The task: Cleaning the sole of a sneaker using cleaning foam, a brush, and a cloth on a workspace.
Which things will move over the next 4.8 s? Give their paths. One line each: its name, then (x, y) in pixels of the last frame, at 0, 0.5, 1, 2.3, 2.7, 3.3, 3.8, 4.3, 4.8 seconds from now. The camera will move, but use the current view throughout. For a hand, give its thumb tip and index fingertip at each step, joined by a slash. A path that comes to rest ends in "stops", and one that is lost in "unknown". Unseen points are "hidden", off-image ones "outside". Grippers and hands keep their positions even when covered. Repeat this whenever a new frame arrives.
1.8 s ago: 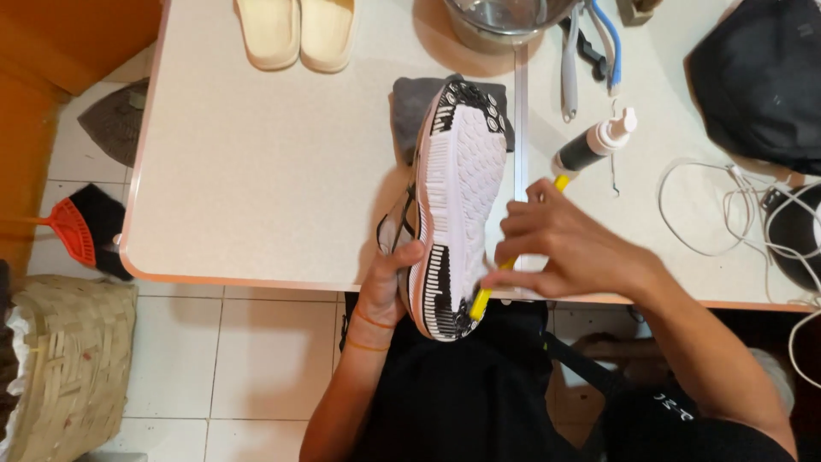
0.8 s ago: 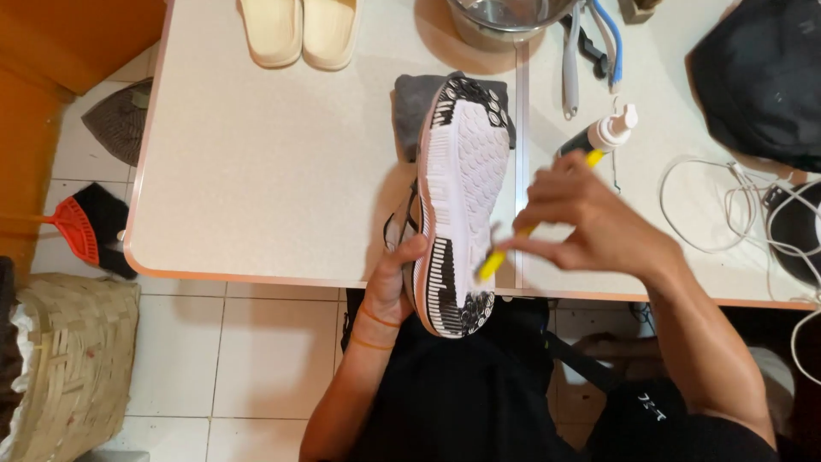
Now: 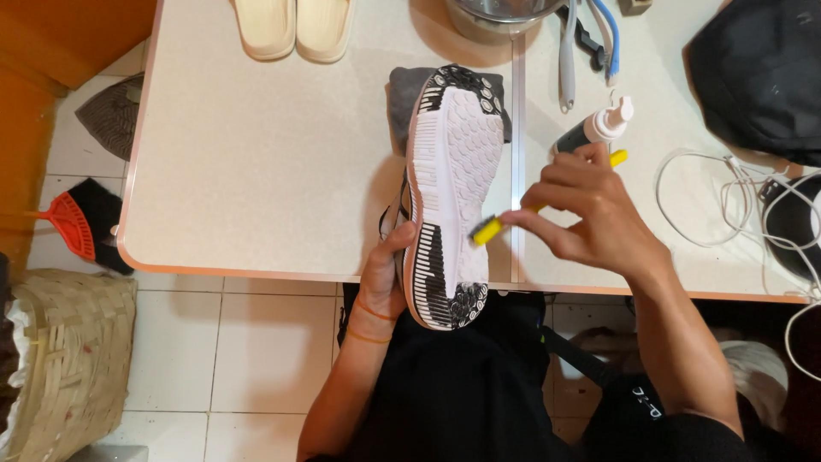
yellow brush: (548, 198) (540, 204) (542, 201) (525, 216) (522, 232) (553, 193) (554, 206) (548, 213) (551, 202)
left hand: (417, 227)/(449, 205) (428, 232)/(446, 202) (431, 236)/(438, 197) (423, 226)/(446, 207) (422, 221)/(441, 192) (423, 228)/(438, 200) (423, 230)/(443, 206) (420, 223)/(444, 206) (424, 217)/(445, 200)
right hand: (502, 223)/(520, 217) (490, 225)/(516, 228) (493, 235)/(520, 232) (486, 255)/(510, 245) (476, 263)/(506, 260) (501, 198)/(527, 209) (497, 217)/(523, 226) (496, 225)/(520, 237) (514, 211)/(487, 210)

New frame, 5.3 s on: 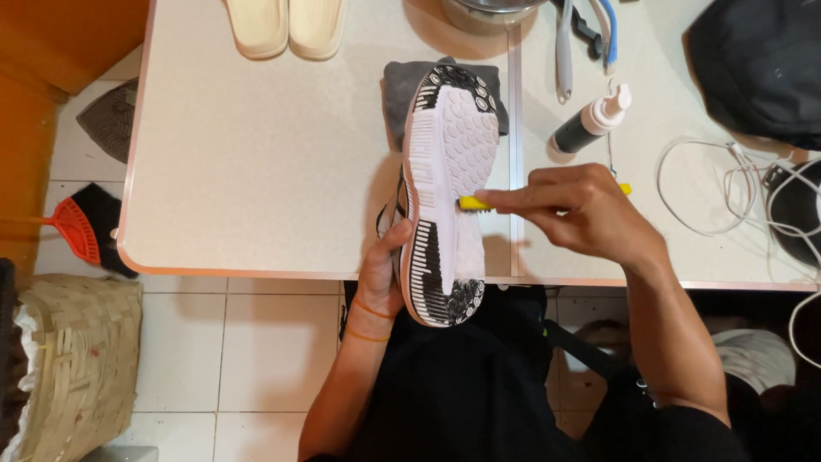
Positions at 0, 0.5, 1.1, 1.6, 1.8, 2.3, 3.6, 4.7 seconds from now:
yellow brush: (545, 196) (546, 195) (534, 228) (532, 237) (532, 223) (536, 219) (533, 222) (554, 191)
left hand: (420, 213)/(443, 193) (412, 222)/(431, 194) (429, 223)/(453, 192) (434, 232)/(446, 197) (421, 229)/(437, 196) (419, 227)/(440, 198) (417, 220)/(442, 198) (427, 234)/(437, 197)
right hand: (511, 207)/(484, 204) (511, 206)/(487, 200) (501, 259)/(479, 262) (497, 271)/(474, 271) (498, 252)/(476, 258) (503, 245)/(481, 246) (503, 249)/(481, 247) (514, 209)/(492, 204)

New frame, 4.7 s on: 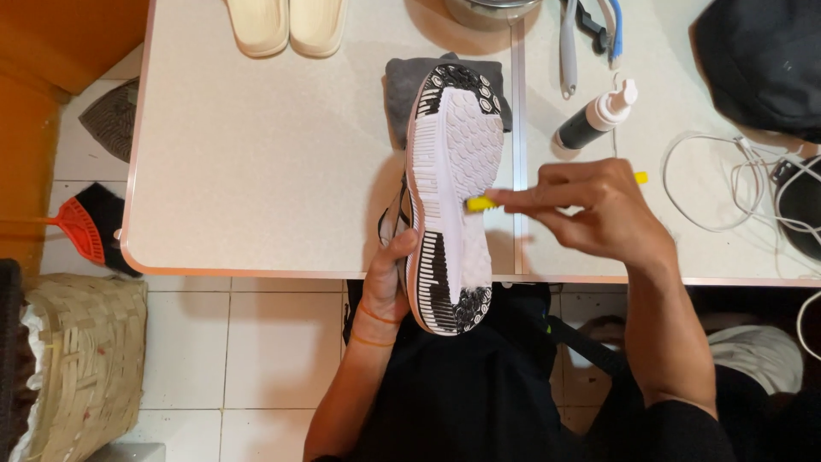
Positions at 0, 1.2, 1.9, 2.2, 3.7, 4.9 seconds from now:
white and black sneaker: (450, 200) (446, 198) (403, 195) (347, 199) (359, 176) (374, 153)
yellow brush: (557, 191) (539, 216) (584, 41) outside (523, 82) (466, 236)
gray cloth: (448, 100) (448, 100) (448, 100) (448, 100) (448, 100) (451, 171)
left hand: (429, 235)/(438, 197) (419, 224)/(442, 200) (373, 233)/(396, 190) (327, 244)/(348, 219) (332, 202)/(360, 180) (370, 183)/(345, 140)
right hand: (516, 209)/(494, 205) (507, 243)/(490, 244) (563, 48)/(542, 21) outside (522, 90)/(498, 90) (432, 240)/(433, 248)

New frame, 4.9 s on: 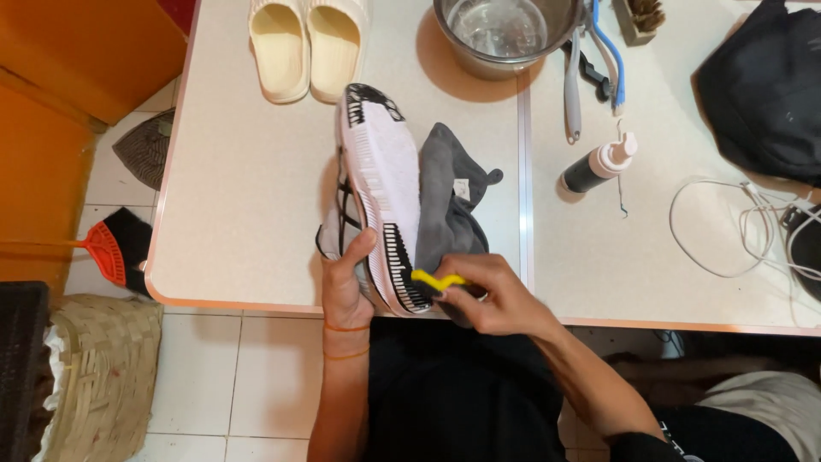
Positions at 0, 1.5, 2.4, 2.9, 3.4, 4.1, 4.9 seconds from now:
white and black sneaker: (378, 200) (375, 174) (362, 182) (399, 192) (402, 202) (395, 208) (384, 196)
yellow brush: (464, 282) (471, 285) (492, 318) (531, 245) (507, 304) (500, 271) (496, 334)
gray cloth: (452, 218) (458, 239) (451, 246) (478, 244) (468, 253) (470, 249) (475, 259)
left hand: (374, 228)/(352, 187) (379, 223)/(334, 159) (343, 208)/(355, 181) (413, 236)/(371, 177) (424, 239)/(379, 192) (377, 246)/(387, 215) (374, 241)/(384, 205)
right hand: (431, 286)/(432, 293) (455, 265)/(438, 266) (449, 290)/(438, 285) (500, 205)/(499, 199) (470, 295)/(463, 279) (477, 241)/(465, 233) (467, 292)/(451, 289)

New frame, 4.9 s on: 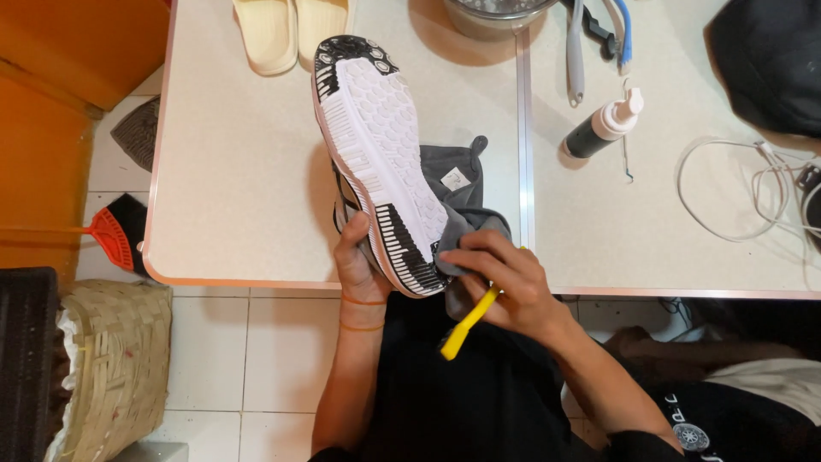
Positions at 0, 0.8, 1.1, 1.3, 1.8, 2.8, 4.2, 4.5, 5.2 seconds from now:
white and black sneaker: (377, 167) (371, 180) (388, 191) (409, 188) (445, 209) (465, 216) (414, 214) (425, 216) (431, 224)
yellow brush: (488, 300) (516, 134) (486, 139) (493, 175) (513, 179) (513, 179) (521, 151) (526, 186) (528, 192)
gray cloth: (464, 223) (464, 189) (474, 191) stops
foam pump bottle: (602, 126) (602, 126) (602, 126) (602, 126) (611, 132) (518, 229) (598, 125) stops
left hand: (367, 213)/(377, 177) (336, 223)/(371, 174) (361, 247)/(380, 196) (386, 243)/(404, 195) (408, 260)/(440, 225) (439, 261)/(446, 197) (395, 263)/(413, 222) (404, 270)/(416, 215) (397, 279)/(427, 204)
right hand: (461, 261)/(444, 258) (462, 135)/(477, 121) (483, 130)/(474, 119) (481, 173)/(468, 154) (593, 128)/(664, 91) (502, 232)/(491, 206) (520, 156)/(518, 145) (505, 203)/(497, 193) (521, 200)/(517, 191)

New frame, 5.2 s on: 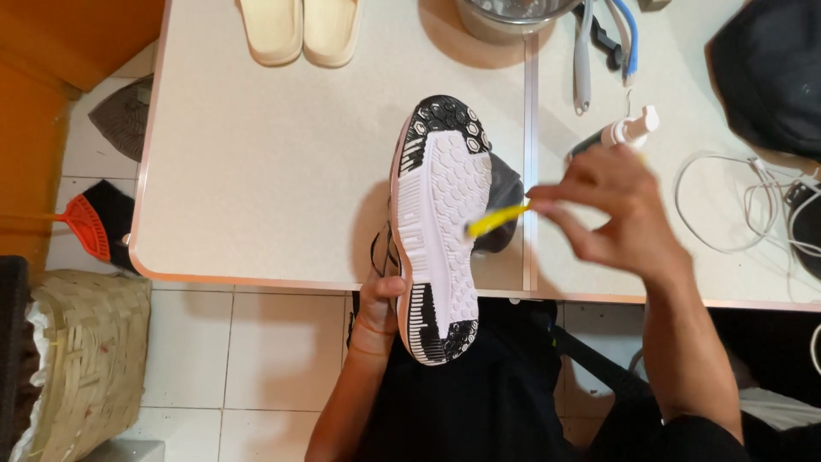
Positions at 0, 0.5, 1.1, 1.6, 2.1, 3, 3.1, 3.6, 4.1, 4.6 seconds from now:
white and black sneaker: (440, 228) (448, 232) (454, 232) (460, 240) (470, 250) (462, 246) (460, 242) (462, 252) (450, 274) (436, 260)
yellow brush: (545, 201) (551, 206) (579, 168) (551, 196) (535, 233) (540, 210) (563, 156) (534, 204) (529, 266) (512, 252)
left hand: (405, 284)/(435, 208) (410, 286)/(447, 223) (418, 286)/(466, 228) (426, 294)/(463, 204) (438, 293)/(459, 196) (426, 289)/(464, 206) (422, 288)/(461, 219) (426, 297)/(455, 213) (412, 328)/(444, 234) (399, 313)/(441, 237)
right hand: (533, 208)/(529, 198) (522, 226)/(526, 213) (532, 185)/(555, 185) (500, 236)/(516, 213) (495, 274)/(522, 248) (500, 254)/(510, 229) (502, 191)/(531, 173) (485, 254)/(505, 222) (482, 299)/(509, 271) (480, 283)/(494, 260)

